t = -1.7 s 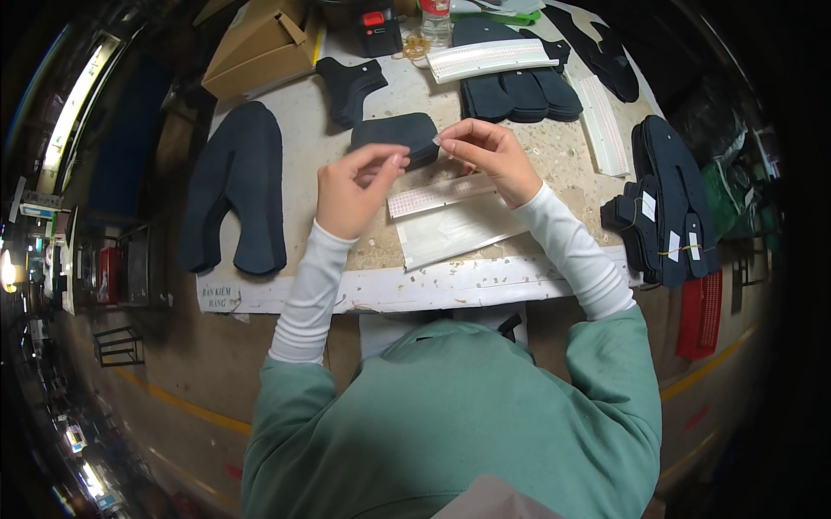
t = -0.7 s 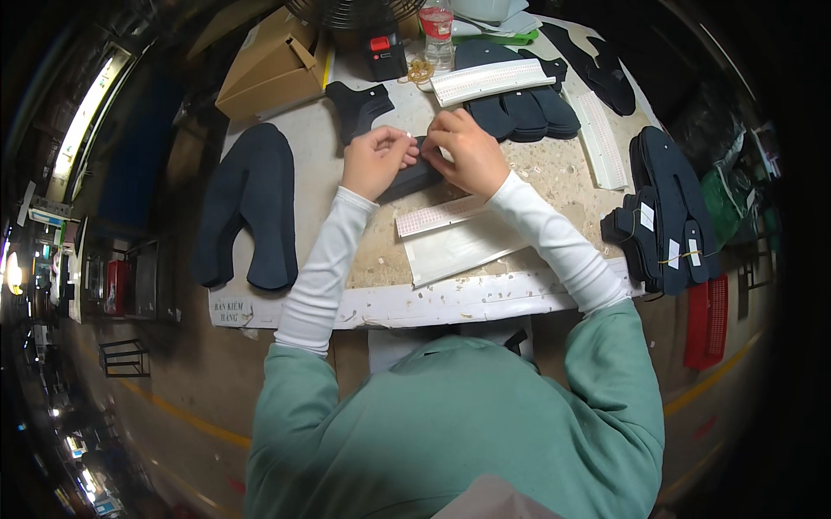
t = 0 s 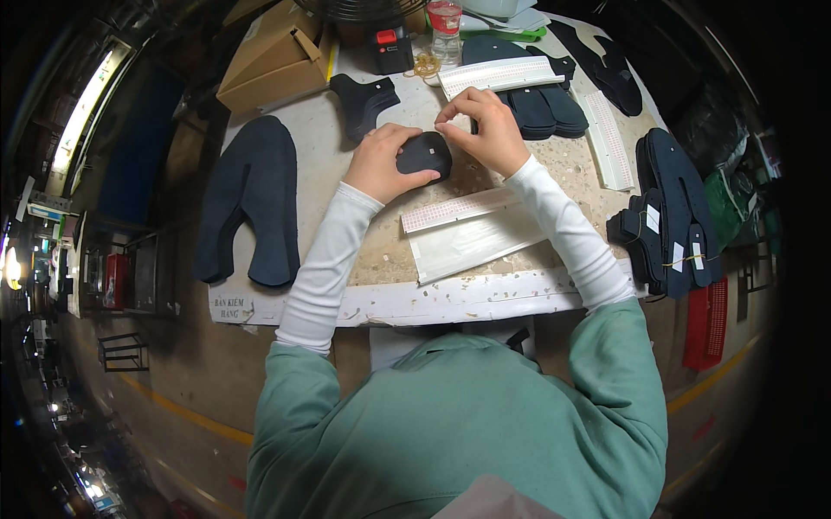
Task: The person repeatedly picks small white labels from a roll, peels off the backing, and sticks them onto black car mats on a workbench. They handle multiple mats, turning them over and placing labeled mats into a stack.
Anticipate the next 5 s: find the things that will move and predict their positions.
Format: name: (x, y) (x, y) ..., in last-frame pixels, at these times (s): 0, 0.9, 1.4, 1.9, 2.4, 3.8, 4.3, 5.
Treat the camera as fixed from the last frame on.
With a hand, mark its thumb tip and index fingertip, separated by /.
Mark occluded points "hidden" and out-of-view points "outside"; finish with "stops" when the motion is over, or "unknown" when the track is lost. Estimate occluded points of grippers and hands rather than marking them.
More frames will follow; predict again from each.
left hand: (433, 174)/(419, 133) (410, 145)/(421, 130) (411, 154)/(421, 149) (414, 168)/(428, 154) (422, 163)/(419, 143) (428, 163)/(423, 135) (419, 156)/(423, 135) (426, 166)/(425, 142)
right hand: (443, 127)/(445, 121) (451, 129)/(438, 106) (441, 143)/(427, 121) (441, 157)/(445, 151) (463, 129)/(465, 123) (441, 147)/(424, 107) (444, 150)/(417, 85) (438, 150)/(405, 97)

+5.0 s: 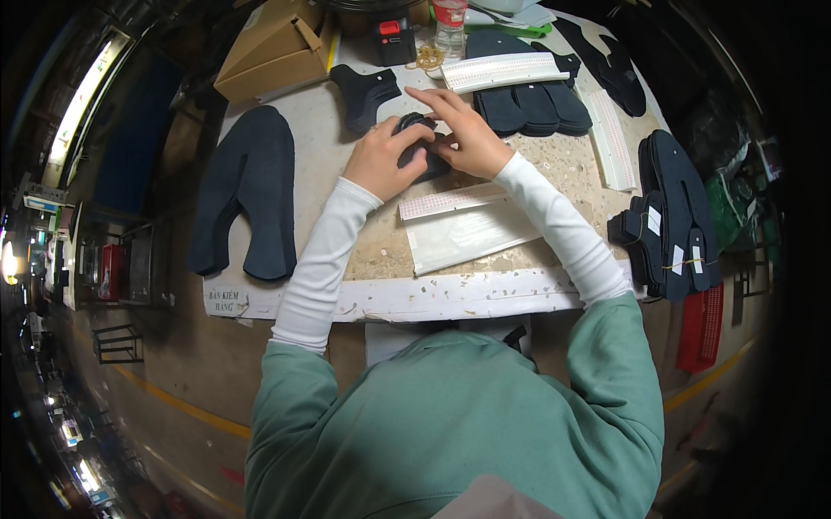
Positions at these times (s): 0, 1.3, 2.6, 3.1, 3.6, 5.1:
stack of black oval fabric pieces: (413, 140) (511, 108) stops
white sheet of small labels: (470, 227) (478, 221) (482, 201) (483, 206) (484, 208) (487, 214)
left hand: (427, 160)/(427, 136) (424, 215)/(418, 200) (426, 167)/(430, 170) (432, 170)/(435, 172) stops
right hand: (439, 144)/(408, 89) (540, 99)/(544, 85) (462, 158)/(461, 144) (457, 164)/(453, 118) (460, 164)/(458, 115) (448, 174)/(431, 128)

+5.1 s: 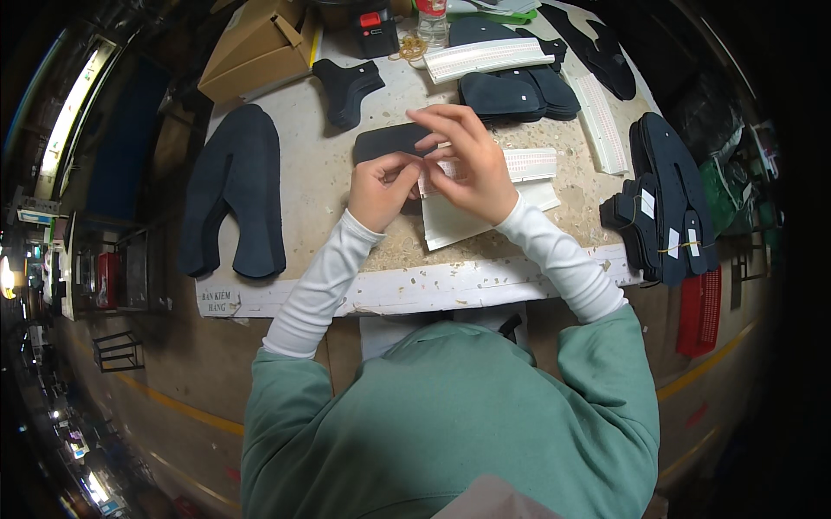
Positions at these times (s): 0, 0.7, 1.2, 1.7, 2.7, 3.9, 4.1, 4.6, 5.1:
left hand: (417, 166)/(424, 165) (412, 167)/(405, 126) (407, 146)/(404, 118) (402, 144)/(407, 121) (413, 151)/(408, 124) (410, 155)/(412, 133) (406, 150)/(413, 134) (407, 149)/(414, 133) (407, 160)/(410, 138)
right hand: (433, 163)/(412, 116) (425, 140)/(427, 133) (441, 125)/(440, 121) (439, 129)/(430, 113) (444, 123)/(424, 105) (446, 124)/(420, 77) (430, 139)/(397, 88) (437, 133)/(409, 91) (438, 123)/(421, 93)

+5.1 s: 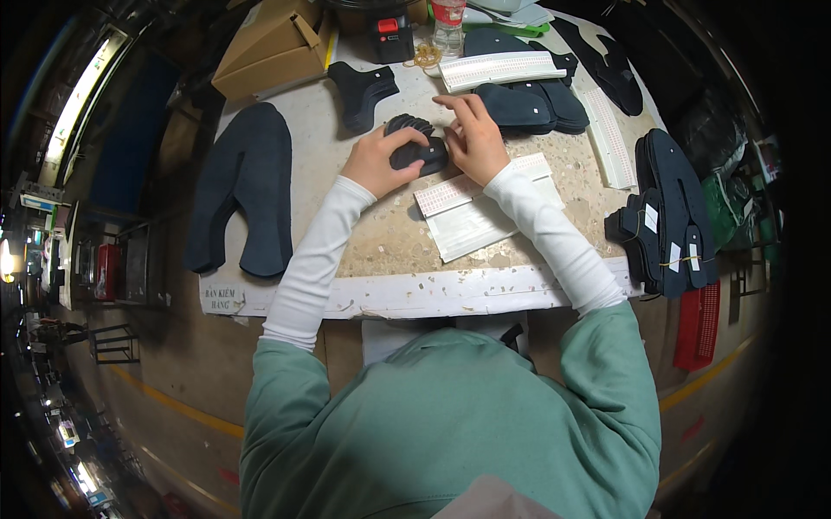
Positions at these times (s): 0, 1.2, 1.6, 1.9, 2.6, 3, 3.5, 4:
second stack of black oval fabric pieces: (413, 145) (511, 101) stops
white sheet of small labels: (480, 210) (489, 203) (488, 202) (489, 205) (490, 200) (472, 189) (430, 172) (422, 225)
left hand: (419, 167)/(422, 145) (431, 208)/(424, 187) (428, 208)/(416, 190) (433, 180)/(426, 175) (429, 170)/(431, 171) (413, 162)/(416, 165) (338, 131)/(347, 131) (447, 189)/(445, 163)
right hand: (450, 131)/(436, 101) (533, 100)/(541, 80) (517, 100)/(527, 71) (447, 166)/(442, 158) (435, 166)/(441, 159) (463, 132)/(462, 125) (502, 160)/(491, 119) (456, 180)/(448, 148)

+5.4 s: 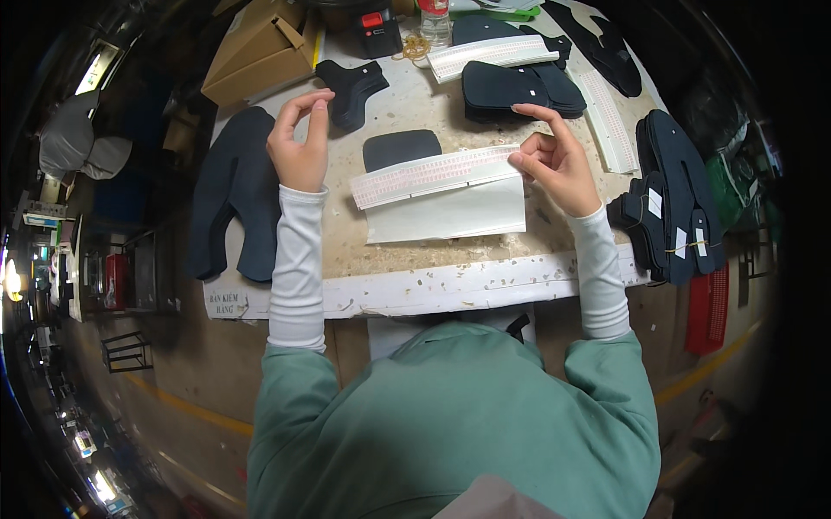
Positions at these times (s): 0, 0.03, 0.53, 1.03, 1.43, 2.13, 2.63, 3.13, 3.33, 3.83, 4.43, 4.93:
thin stack of black oval fabric pieces: (401, 148) (401, 148) (405, 154) (412, 156) (415, 152) (408, 148) (475, 86) (507, 84) stops
white sheet of small labels: (443, 193) (442, 194) (423, 256) (423, 256) (423, 256) (423, 256) (423, 256) (429, 259) (432, 242) (425, 242) stops
left hand: (320, 102)/(324, 97) (321, 102)/(325, 98) (403, 148)/(399, 129) (421, 171)/(417, 139) (398, 144)/(408, 121) (407, 157)/(403, 116) (378, 127)/(388, 121) (462, 218)/(457, 198) (455, 187)/(450, 179) (449, 181)/(447, 183) (444, 181)/(443, 187) (443, 183)/(443, 190)
right hand: (512, 158)/(515, 109) (510, 159)/(513, 111) (485, 179)/(478, 150) (432, 147)/(433, 144) (431, 138)/(432, 134) (420, 127)/(421, 125) (502, 67)/(496, 42) (537, 82)/(536, 61) (491, 145)/(486, 129) (474, 174)/(467, 159) (468, 181)/(472, 175) (466, 183)/(471, 176)

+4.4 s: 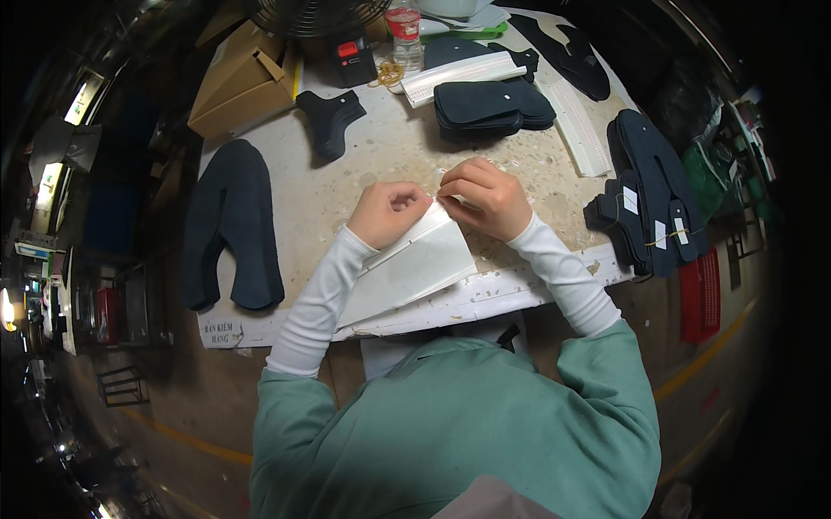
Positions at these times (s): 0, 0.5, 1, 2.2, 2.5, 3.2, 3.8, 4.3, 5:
white sheet of small labels: (406, 266) (406, 266) (407, 266) (405, 252) (407, 242) (405, 252) stops
second white sheet of small labels: (460, 73) (460, 73) (460, 73) (460, 73) (462, 74) (429, 142) (426, 176) (417, 207) (413, 212)
left hand: (424, 202)/(423, 208) (423, 204)/(424, 211) (424, 205)/(425, 211) (416, 200)/(424, 187) (424, 216)/(431, 173) (294, 165)/(282, 136) (425, 143)/(422, 124) (442, 158)/(438, 163) (443, 165)/(435, 175)
right hand: (447, 200)/(450, 194) (445, 202)/(449, 194) (442, 199)/(446, 192) (451, 149)/(448, 140) (502, 48)/(495, 30) (454, 75)/(456, 62) (447, 127)/(440, 99) (457, 139)/(459, 142) (463, 148)/(464, 142)

